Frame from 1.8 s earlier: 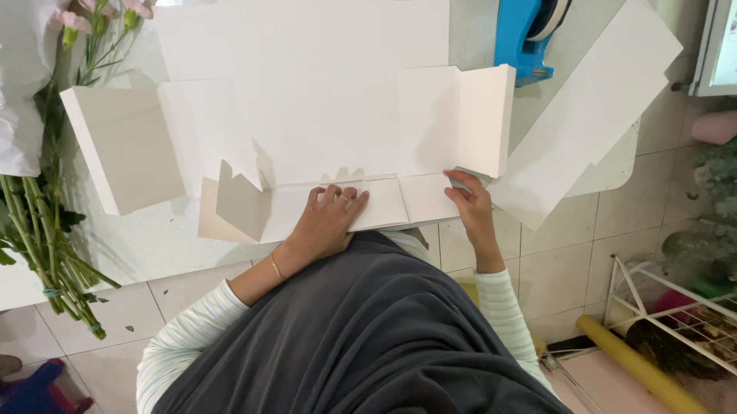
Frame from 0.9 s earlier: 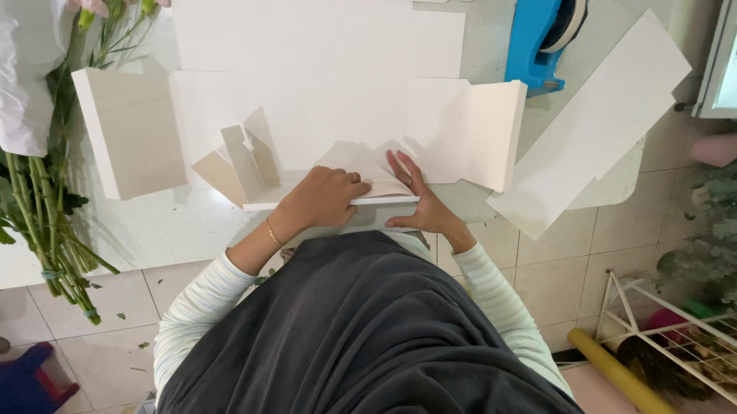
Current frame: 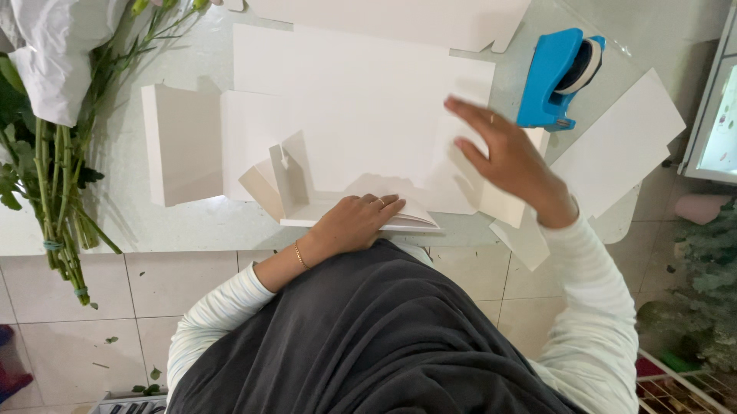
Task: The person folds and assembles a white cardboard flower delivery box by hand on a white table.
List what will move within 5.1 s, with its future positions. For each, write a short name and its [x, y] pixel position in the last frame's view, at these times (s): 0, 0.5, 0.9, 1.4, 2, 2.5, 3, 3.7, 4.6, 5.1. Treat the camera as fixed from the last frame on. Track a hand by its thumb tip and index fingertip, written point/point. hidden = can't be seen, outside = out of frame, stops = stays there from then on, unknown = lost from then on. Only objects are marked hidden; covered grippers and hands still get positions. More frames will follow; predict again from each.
white cardboard box: [357, 149] [355, 138] [350, 140] [352, 149] [353, 152] [353, 157] [345, 165] [345, 168] stops
left hand: [376, 227]/[400, 204] [403, 236]/[404, 188] [405, 236]/[409, 178] [403, 234]/[402, 182] [404, 235]/[402, 193] [400, 219]/[393, 205] [228, 115]/[211, 81] [310, 142]/[281, 101] [307, 101]/[287, 95] [289, 90]/[269, 95]
right hand: [457, 142]/[443, 105] [388, 3]/outside [356, 84]/[351, 63] [354, 97]/[349, 61] [348, 89]/[348, 82] [344, 104]/[350, 86] [351, 98]/[364, 90] [353, 106]/[359, 93] [333, 111]/[345, 91] [308, 108]/[324, 88]

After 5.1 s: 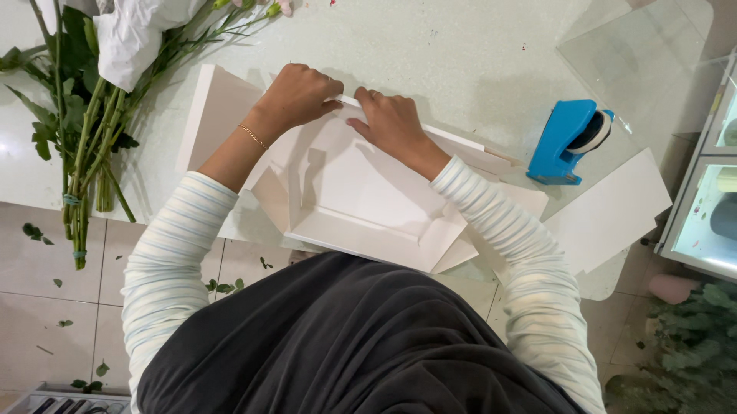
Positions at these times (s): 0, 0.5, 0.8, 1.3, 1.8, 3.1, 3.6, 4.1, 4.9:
white cardboard box: [371, 184] [369, 181] [371, 181] [370, 180] [371, 178] [376, 183] [384, 184] stops
left hand: [334, 100]/[317, 100] [328, 100]/[318, 94] [300, 87]/[290, 98] [282, 89]/[278, 49] [272, 92]/[297, 74] [334, 120]/[332, 111] [390, 84]/[417, 57] [410, 122]/[425, 105] [416, 117]/[432, 94]
right hand: [350, 118]/[368, 104] [339, 109]/[355, 101] [353, 104]/[359, 91] [355, 98]/[364, 89] [357, 99]/[365, 91] [388, 143]/[385, 105] [511, 148]/[475, 121] [496, 156]/[510, 139] [505, 147]/[515, 131]

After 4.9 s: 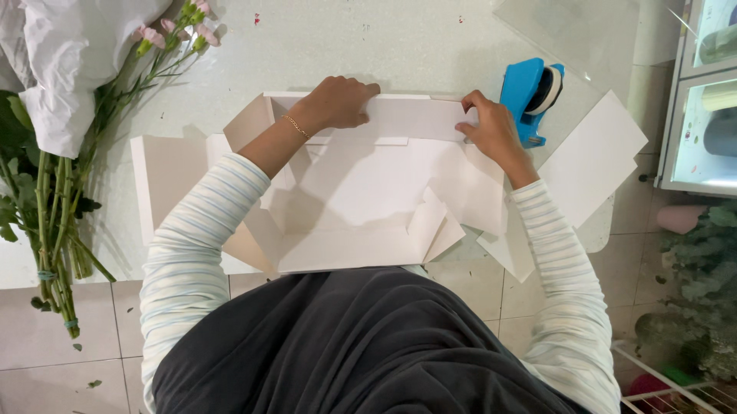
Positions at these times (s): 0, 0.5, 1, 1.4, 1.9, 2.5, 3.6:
right hand: [460, 126]/[465, 109] [420, 146]/[426, 133] [414, 141]/[413, 124] [417, 122]/[418, 110] [414, 125]/[420, 105] [464, 118]/[466, 110] [407, 167]/[408, 137]

